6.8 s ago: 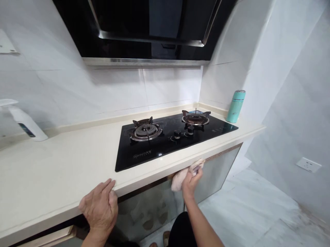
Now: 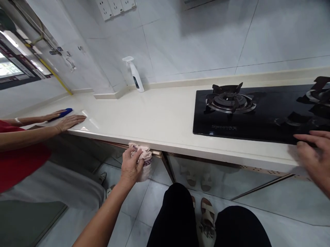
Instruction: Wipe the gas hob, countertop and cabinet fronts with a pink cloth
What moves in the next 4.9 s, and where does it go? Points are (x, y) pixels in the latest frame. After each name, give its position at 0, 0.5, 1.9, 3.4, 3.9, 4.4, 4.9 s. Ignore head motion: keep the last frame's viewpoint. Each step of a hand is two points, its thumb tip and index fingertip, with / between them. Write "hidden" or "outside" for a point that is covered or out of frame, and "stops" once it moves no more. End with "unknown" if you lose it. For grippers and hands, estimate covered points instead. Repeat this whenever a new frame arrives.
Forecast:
pink cloth: (142, 160) (135, 164) (153, 167) (173, 136) (155, 142) (237, 150) (235, 156)
glass cabinet door with copper trim: (147, 167) (141, 168) (128, 165) (124, 179) stops
left hand: (141, 158)/(142, 152) (130, 162)/(131, 154) (149, 166)/(149, 162) (183, 139)/(179, 134) (163, 133)/(162, 131) (271, 160)/(256, 149) (207, 134)/(218, 130)
right hand: (280, 147)/(275, 142) (160, 169)/(159, 159) (168, 178)/(163, 179) unknown

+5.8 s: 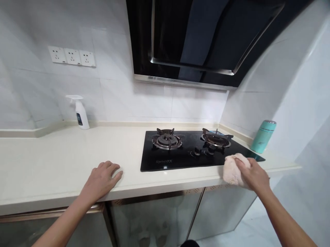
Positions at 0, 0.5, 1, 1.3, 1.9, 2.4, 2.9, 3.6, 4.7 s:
pink cloth: (235, 170) (198, 164) (178, 153) (164, 166) (152, 168) (215, 159) (200, 168) (241, 156) (218, 148)
right hand: (236, 158)/(240, 161) (192, 161)/(197, 155) (173, 148)/(177, 145) (156, 161)/(158, 153) (146, 166)/(148, 155) (213, 155)/(215, 151) (200, 166)/(200, 157) (241, 153)/(247, 153) (217, 146)/(211, 143)

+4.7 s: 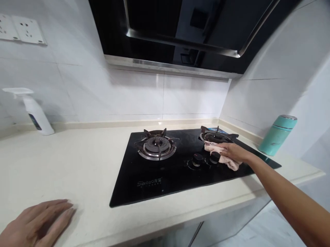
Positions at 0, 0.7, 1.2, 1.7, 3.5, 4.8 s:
pink cloth: (223, 154) (200, 154) (183, 154) (173, 171) (215, 185) (131, 198)

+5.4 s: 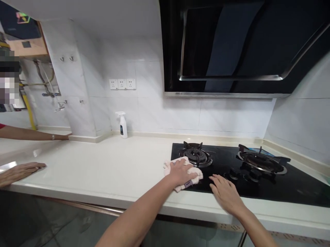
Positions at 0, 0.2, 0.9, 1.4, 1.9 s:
pink cloth: (184, 174) (172, 166) (170, 149) (170, 163) (184, 171)
left hand: (198, 175)/(193, 167) (183, 163)/(180, 157) (178, 146)/(176, 145) (180, 161)/(178, 155) (194, 171)/(195, 166)
right hand: (212, 186)/(209, 179) (209, 192)/(208, 180) (213, 199)/(210, 183) (211, 193)/(210, 181) (210, 192)/(210, 180)

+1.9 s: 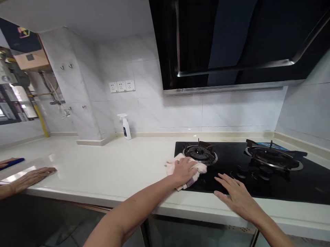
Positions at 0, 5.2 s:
pink cloth: (186, 171) (132, 201)
left hand: (197, 170)/(198, 165) (133, 219)/(132, 201)

